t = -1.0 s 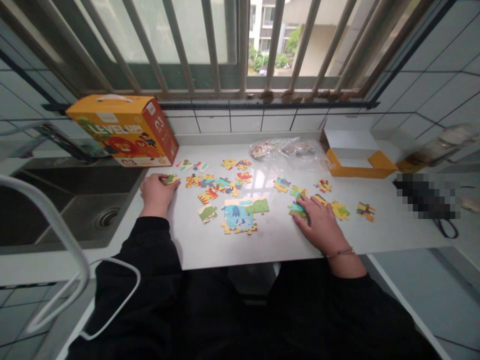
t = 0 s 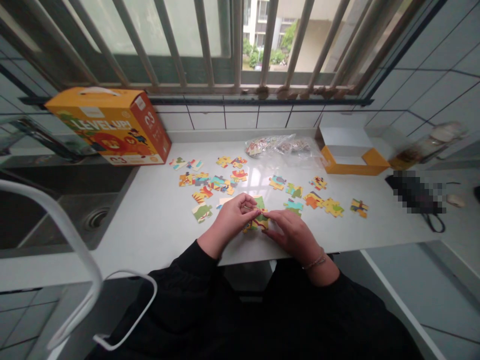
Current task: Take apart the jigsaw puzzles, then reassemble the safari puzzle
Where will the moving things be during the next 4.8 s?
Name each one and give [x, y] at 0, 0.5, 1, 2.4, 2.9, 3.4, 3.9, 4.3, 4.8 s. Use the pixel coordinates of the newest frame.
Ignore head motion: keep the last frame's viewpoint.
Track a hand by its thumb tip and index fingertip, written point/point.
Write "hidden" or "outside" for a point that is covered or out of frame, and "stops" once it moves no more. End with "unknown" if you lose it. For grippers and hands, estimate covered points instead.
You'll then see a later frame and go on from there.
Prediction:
jigsaw piece with branches and green foliage: [259, 221] [264, 216] [266, 213] [257, 218] stops
left hand: [263, 213]/[254, 207] [266, 221]/[261, 204] [265, 214]/[253, 211] [247, 224]/[250, 220] [247, 225]/[251, 223] [246, 225]/[250, 223] [245, 222]/[249, 221] [238, 200]/[240, 203] [242, 164]/[233, 162]
right hand: [267, 228]/[262, 216] [278, 219]/[267, 209] [268, 227]/[269, 207] [268, 227]/[257, 223] [265, 230]/[256, 222] [265, 229]/[259, 219] [266, 227]/[260, 218] [266, 227]/[262, 219] [266, 226]/[263, 222]

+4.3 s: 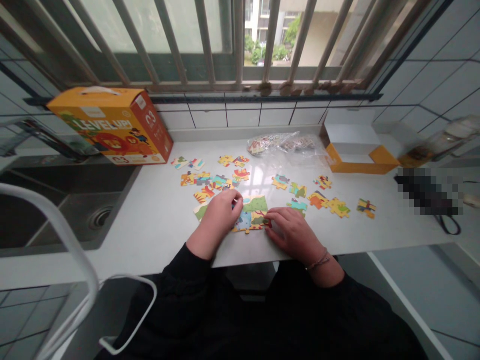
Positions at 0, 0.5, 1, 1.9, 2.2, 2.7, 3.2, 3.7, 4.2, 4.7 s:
jigsaw piece with branches and green foliage: [259, 220] [259, 220] [259, 220] hidden hidden [260, 218] [260, 205] stops
yellow jigsaw piece with leopard: [241, 161] [241, 161] [250, 163] [268, 215] [270, 220] [271, 223] [266, 224] [264, 223] stops
assembled safari puzzle section with elephant: [245, 215] [245, 215] [245, 215] [245, 215] [245, 215] [244, 208] [243, 197] stops
left hand: [241, 200]/[242, 203] [245, 163]/[236, 160] [248, 162]/[247, 156] [273, 215]/[259, 209] [274, 220]/[261, 220] [250, 233]/[250, 216] [246, 218]/[250, 206] [246, 222]/[252, 212] [252, 228]/[262, 221] [255, 232]/[261, 221]
right hand: [269, 227]/[264, 219] [269, 226]/[266, 222] [269, 226]/[266, 221] [276, 222]/[279, 203] [272, 229]/[272, 212] [275, 230]/[271, 219] [270, 233]/[268, 226] [268, 234]/[266, 227] [268, 233]/[267, 221] [269, 228]/[267, 219]

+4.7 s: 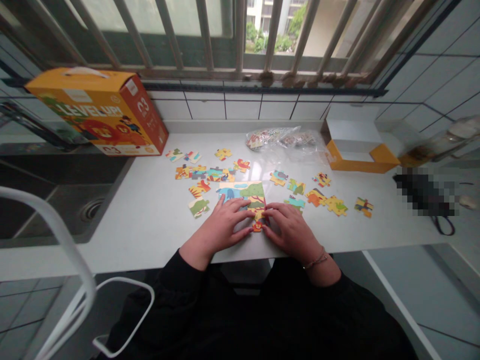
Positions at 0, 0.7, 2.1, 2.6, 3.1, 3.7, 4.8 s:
orange jigsaw piece with lion body: [317, 198] [317, 198] [316, 196] [295, 198] [255, 216] [259, 234] [263, 240]
left hand: [250, 229]/[256, 218] [249, 229]/[255, 217] [249, 228]/[253, 217] [254, 231]/[255, 203] [250, 228]/[254, 208] [262, 256]/[259, 236] [256, 241]/[258, 231]
right hand: [265, 225]/[262, 216] [265, 225]/[263, 208] [312, 202]/[313, 191] [300, 193]/[303, 195] [264, 211]/[265, 216] [261, 250]/[262, 234] [267, 256]/[272, 222]

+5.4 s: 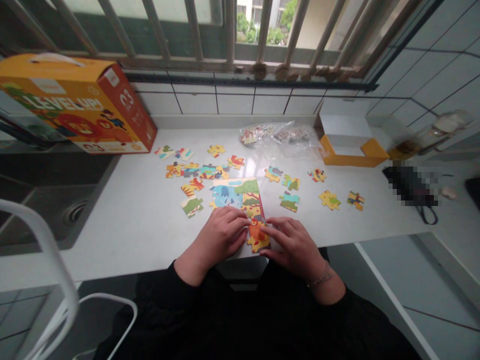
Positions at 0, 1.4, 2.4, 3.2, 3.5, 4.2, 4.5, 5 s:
jigsaw piece with red lion mane: [235, 162] [235, 162] [235, 162] [241, 163] [236, 190] [238, 220] stops
left hand: [246, 231]/[251, 228] [246, 231]/[249, 222] [196, 174]/[194, 169] [215, 180]/[215, 182] [235, 208]/[232, 176] [233, 229]/[241, 205] [228, 227]/[243, 209] [232, 226]/[242, 212]
right hand: [261, 252]/[262, 227] [344, 204]/[351, 200] [297, 185]/[297, 182] [244, 161]/[244, 160] [243, 183]/[248, 186] [254, 184]/[256, 196] stops

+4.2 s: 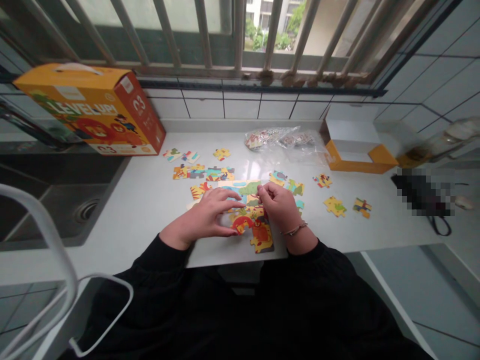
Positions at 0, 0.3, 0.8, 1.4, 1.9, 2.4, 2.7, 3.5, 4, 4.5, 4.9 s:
left hand: [237, 232]/[245, 209] [231, 230]/[247, 212] [236, 229]/[246, 215] [241, 236]/[237, 217] [241, 234]/[238, 214] [241, 232]/[239, 213] [241, 232]/[239, 215] [241, 231]/[237, 214] [243, 227]/[239, 211] [197, 186]/[202, 181] [201, 192]/[192, 184]
right hand: [259, 187]/[260, 200] [257, 189]/[259, 201] [256, 190]/[258, 202] [253, 230]/[256, 226] [253, 223]/[257, 224] [255, 220]/[256, 221] [264, 216]/[257, 217] [264, 216]/[256, 221] [265, 217]/[248, 210] [264, 217]/[250, 211] [267, 217]/[254, 206]

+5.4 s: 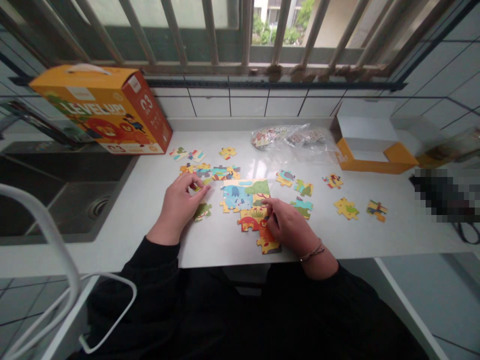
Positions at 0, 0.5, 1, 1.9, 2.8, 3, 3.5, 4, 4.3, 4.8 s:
orange jigsaw piece with lion body: [268, 240] [268, 240] [268, 240] [268, 240] [268, 240] [268, 240] [268, 240] [268, 242] [268, 236] [268, 230]
jigsaw piece with red lion mane: [250, 221] [250, 221] [250, 221] [250, 221] [250, 221] [250, 221] [250, 221] [250, 219] [251, 216] [253, 210]
jigsaw piece with lion chin and striped plant: [199, 188] [251, 241] [252, 243] [256, 243] [257, 245] [258, 244] [257, 244] [257, 244] [257, 239] [254, 232]
assembled safari puzzle section with elephant: [240, 195] [240, 195] [240, 195] [240, 195] [240, 195] [240, 195] [240, 195] [241, 195] [243, 193] [246, 187]
left hand: [209, 188]/[201, 190] [249, 240]/[242, 249] [244, 237]/[239, 250] [253, 252]/[252, 252] [254, 256]/[255, 246] [253, 253]/[253, 246] [254, 253]/[255, 244] [250, 252]/[253, 247] [250, 248]/[255, 243] [231, 212]/[236, 202]
right hand: [273, 215]/[262, 205] [273, 216]/[262, 206] [273, 215]/[262, 207] [273, 216]/[262, 209] [263, 229]/[261, 234] [267, 225]/[257, 228] [264, 227]/[256, 228] [272, 223]/[261, 227] [273, 219]/[265, 224] [272, 214]/[268, 219]

